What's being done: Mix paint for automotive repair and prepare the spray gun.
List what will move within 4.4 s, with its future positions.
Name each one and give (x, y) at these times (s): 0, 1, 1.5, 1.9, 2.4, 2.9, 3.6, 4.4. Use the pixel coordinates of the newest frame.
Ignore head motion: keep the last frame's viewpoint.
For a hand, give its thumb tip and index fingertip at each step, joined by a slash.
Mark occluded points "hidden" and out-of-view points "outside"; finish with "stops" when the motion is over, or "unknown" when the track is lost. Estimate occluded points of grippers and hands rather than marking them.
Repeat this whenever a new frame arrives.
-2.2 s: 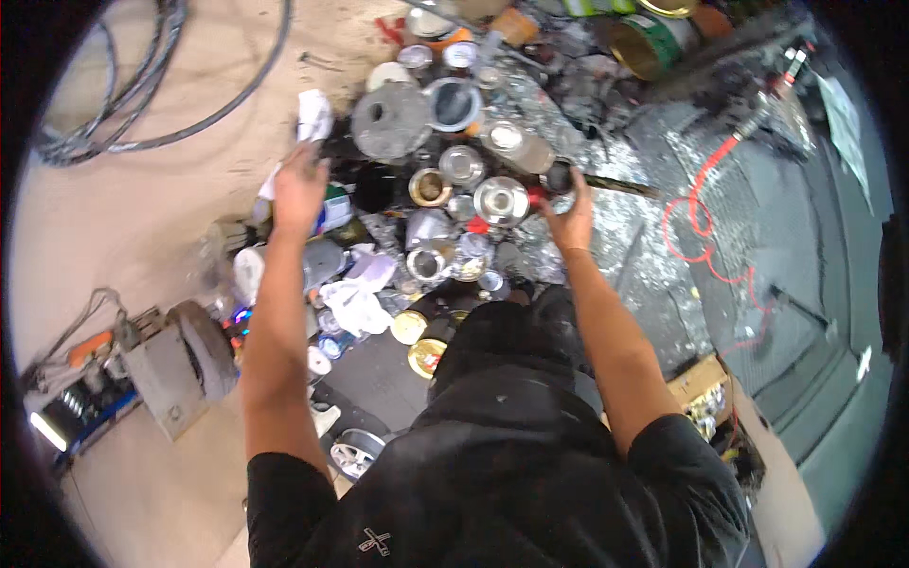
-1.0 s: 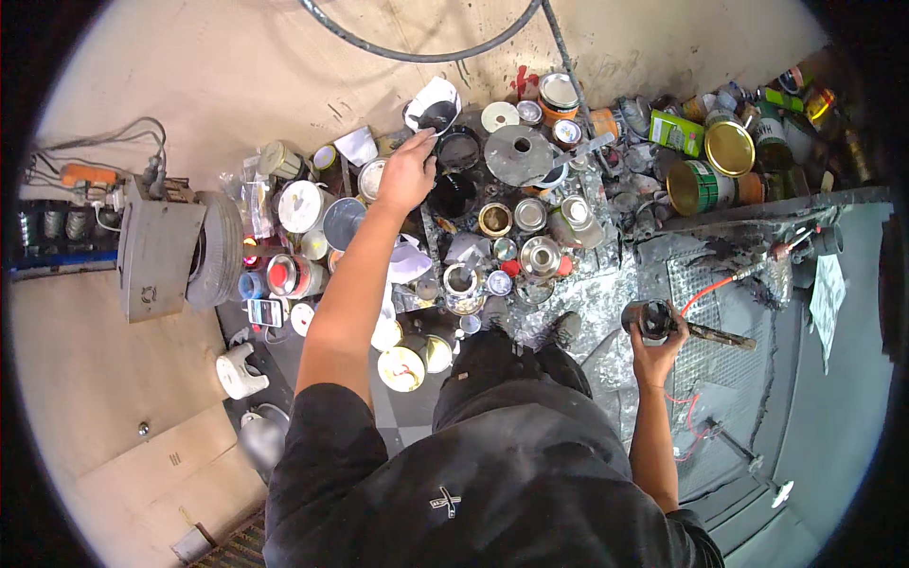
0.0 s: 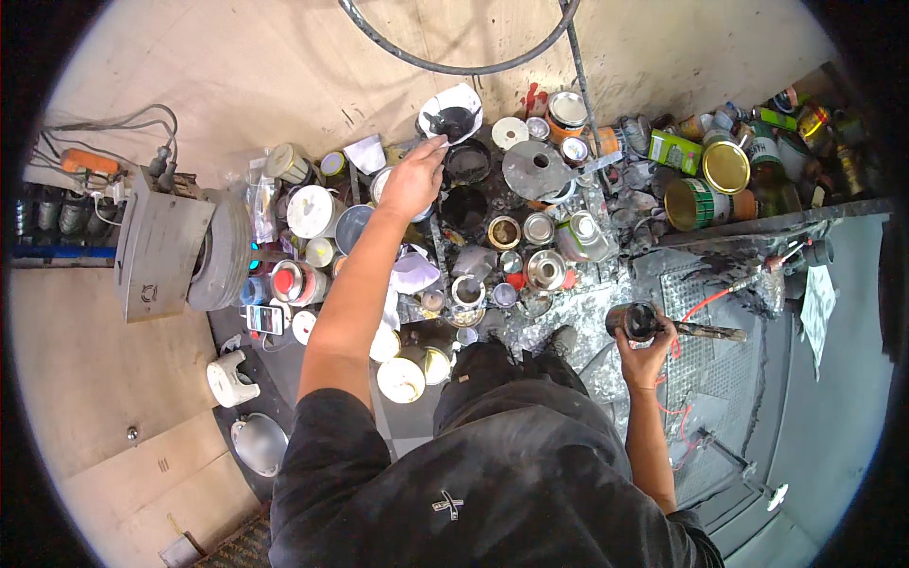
small can of dark paint: (639, 324) (512, 258) (592, 252) hidden hidden hidden hidden hidden
paint-covered stirring stick: (703, 331) (573, 214) (742, 291) (815, 340) (747, 309) (683, 282) hidden hidden
white paper cone strainer: (450, 116) (359, 126) (630, 229) (801, 336) (751, 332) (658, 322) (597, 281) (609, 285)
left hand: (439, 168)/(446, 147) (374, 172)/(364, 151) (530, 314)/(558, 274) (738, 363)/(753, 345) (712, 373)/(716, 361) (622, 363)/(618, 356) (500, 426)/(501, 412) (610, 380)/(604, 368)
right hand: (620, 331)/(659, 315) (505, 279)/(536, 246) (567, 273)/(618, 222) (731, 336)/(772, 324) (693, 355)/(718, 325) (616, 336)/(642, 305) (582, 290)/(602, 273) (664, 380)/(661, 384)

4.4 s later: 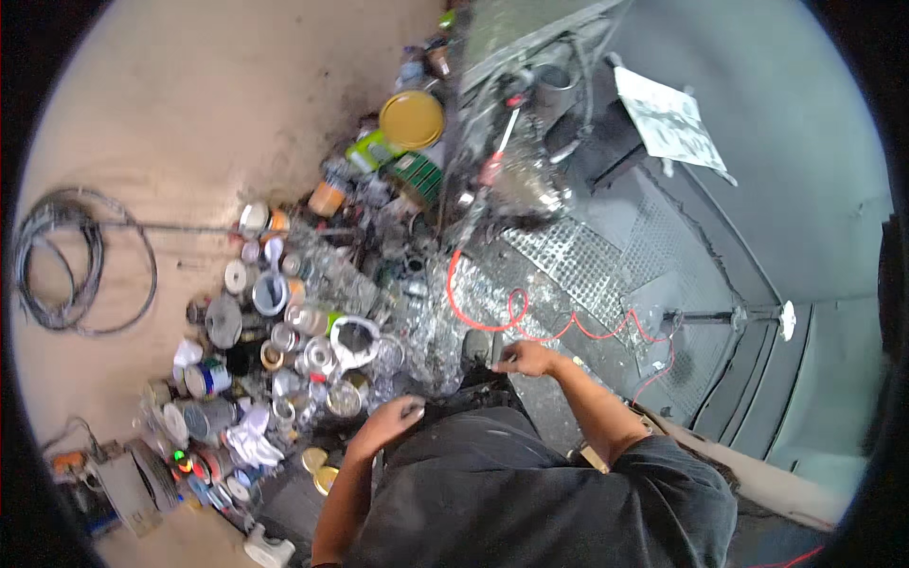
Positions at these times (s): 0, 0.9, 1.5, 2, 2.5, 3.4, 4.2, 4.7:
spray gun with red trim: (520, 116) (570, 128) (674, 347) (692, 452) (716, 517) (702, 510) stops
metal spray gun with black-stained cup: hidden hidden (719, 486) (719, 486) (719, 486) (719, 486) (723, 487) (739, 491)
red air hose: (452, 295) (452, 295) (540, 442) (554, 423) (580, 447) (569, 444) (579, 451) (578, 461)
left hand: (420, 412)/(417, 400) (510, 262)/(498, 260) (579, 404)/(570, 413) (522, 449)/(517, 439) (584, 466)/(578, 459) (573, 469)/(570, 458) (581, 480)/(578, 470) (578, 492)/(577, 482)
right hand: (492, 367)/(509, 363) (542, 150)/(551, 146) (653, 348)/(667, 343) (683, 447)/(689, 443) (716, 508)/(719, 511) (707, 502)/(704, 508) (724, 478)/(719, 483) (734, 487)/(737, 487)

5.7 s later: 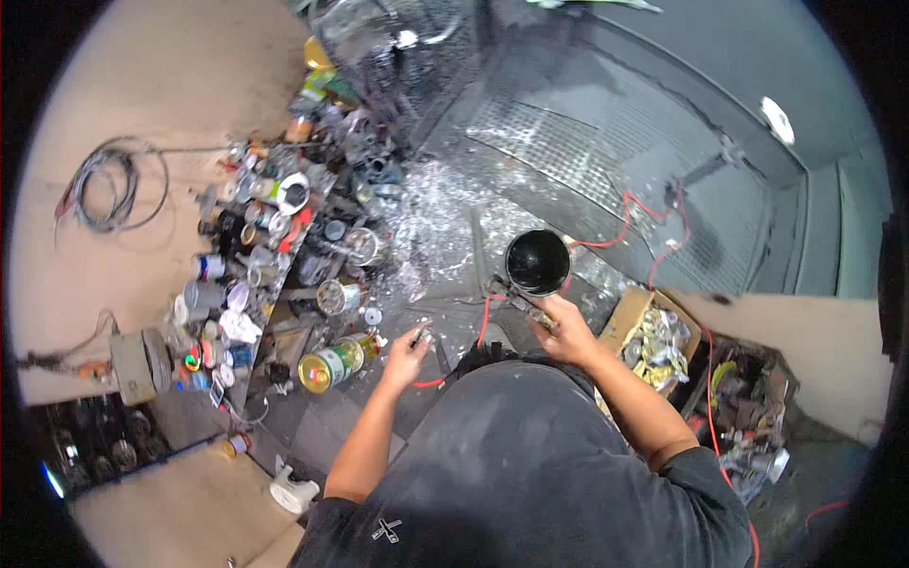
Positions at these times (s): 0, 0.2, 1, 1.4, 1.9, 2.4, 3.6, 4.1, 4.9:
paint-covered stirring stick: hidden hidden hidden hidden hidden hidden (332, 160) (333, 155) (350, 152)
metal spray gun with black-stained cup: (528, 281) (471, 275) (378, 65) (318, 50) (327, 58) outside outside stops
red air hose: (430, 383) (428, 397) (525, 226) (505, 208) (399, 214) (390, 142) (328, 123) stops
left hand: (432, 339)/(432, 324) (413, 351)/(413, 339) (456, 214)/(454, 211) (406, 172)/(422, 175) (369, 163)/(383, 171) (367, 254)/(380, 255) (328, 195)/(314, 201) (323, 194)/(303, 203) (325, 192)/(313, 188)
right hand: (531, 317)/(522, 291) (488, 312)/(468, 287) (375, 101)/(368, 86) (313, 84)/(310, 76) (320, 87)/(321, 74) outside/(367, 4) (407, 141)/(410, 121) (390, 164)/(387, 151) (320, 143)/(318, 138)

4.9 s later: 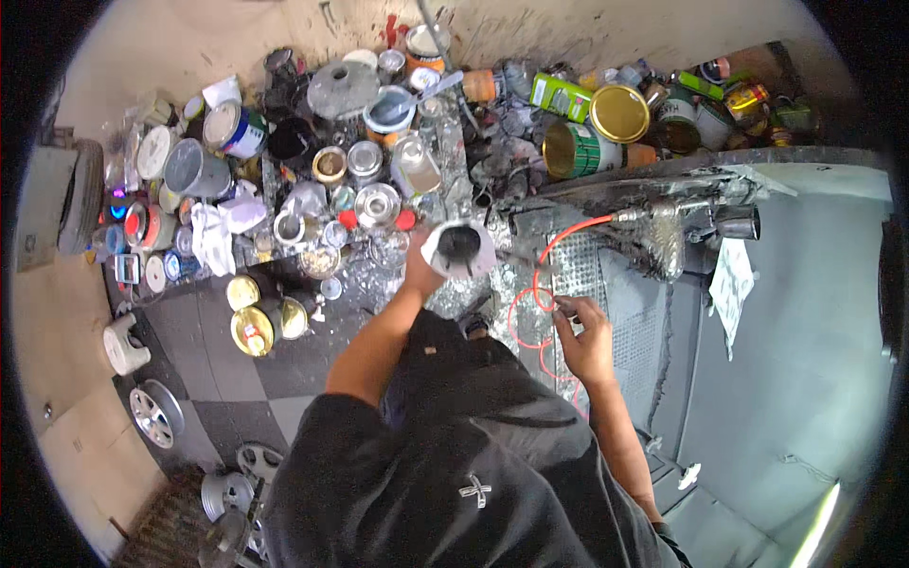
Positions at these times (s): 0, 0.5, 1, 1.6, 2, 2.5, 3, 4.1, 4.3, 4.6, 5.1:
small can of dark paint: hidden (553, 276) (690, 289) (756, 248) (751, 257) (739, 279) (743, 282) (792, 218) (790, 219) (789, 224) (801, 225)
paint-covered stirring stick: (523, 261) (612, 344) (706, 331) (767, 265) (754, 271) (751, 276) (760, 268) (778, 225) (775, 226) stops
white paper cone strainer: (460, 250) (571, 302) (727, 291) (768, 204) (762, 218) stops
left hand: (458, 256)/(452, 232) (535, 296)/(553, 256) (662, 310)/(674, 256) (735, 262)/(741, 214) (723, 268)/(732, 224) (706, 288)/(718, 249) (709, 293)/(719, 250) (767, 220)/(784, 179) (766, 218)/(784, 180) (765, 218)/(780, 188) (778, 221)/(790, 193)
right hand: (559, 315)/(561, 300) (597, 285)/(599, 272) (728, 278)/(724, 279) (772, 211)/(768, 213) (759, 274)/(761, 254) (758, 285)/(753, 279) (775, 277)/(763, 276) (813, 253)/(803, 245) (807, 249)/(795, 242) (805, 249)/(792, 242) (802, 246)/(788, 239)

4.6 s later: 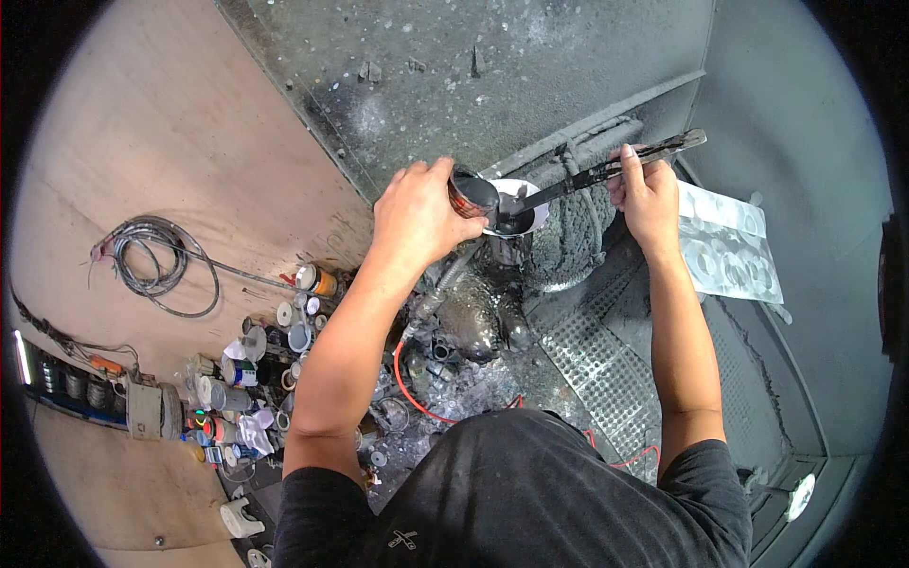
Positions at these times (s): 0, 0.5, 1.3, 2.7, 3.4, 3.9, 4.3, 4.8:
small can of dark paint: (473, 196) (478, 176) (479, 168) (437, 340) (353, 391) stops
paint-covered stirring stick: (605, 170) (600, 174) (600, 173) (536, 227) (361, 352) hidden hidden hidden
left hand: (473, 220)/(447, 175) (479, 205)/(450, 166) (480, 197)/(455, 151) (467, 360)/(427, 320) (372, 387)/(347, 391) (370, 400)/(359, 400) (412, 501)/(421, 494) (376, 518)/(375, 512)
right hand: (625, 145)/(611, 163) (619, 149)/(607, 166) (618, 148)/(609, 162) (558, 174)/(552, 178) (472, 392)/(472, 377) (465, 408)/(465, 390) (452, 453)/(452, 438) (436, 387)/(440, 382)

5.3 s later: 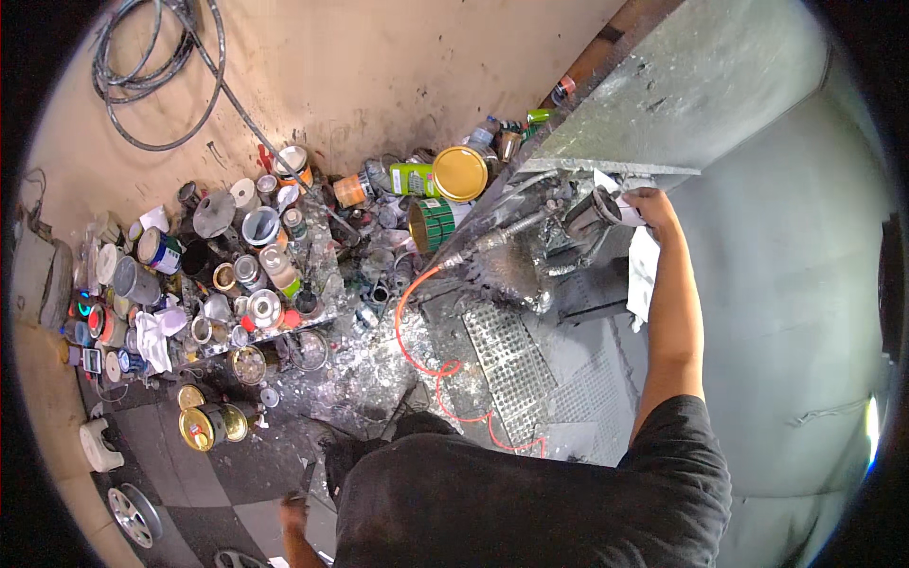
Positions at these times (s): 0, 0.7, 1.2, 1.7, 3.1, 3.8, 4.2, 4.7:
white paper cone strainer: (616, 200) (595, 206) stops
green and white thinner can with gold top: (202, 427) (202, 427) (205, 444) (215, 433) (611, 374) (683, 308) (711, 320) (717, 338)
left hand: (302, 498)/(298, 490) (274, 496)/(272, 495) (206, 444)/(209, 452) (201, 427)/(201, 424) (664, 398)/(645, 380) (723, 274)/(701, 261) (742, 282)/(719, 278) (744, 278)/(731, 282)
right hand: (623, 195)/(624, 200) (570, 338)/(567, 328) (503, 446)/(507, 452) (466, 505)/(471, 504) (612, 423)/(588, 416) (690, 383)/(690, 386) (722, 409)/(724, 414) (733, 452)/(745, 451)

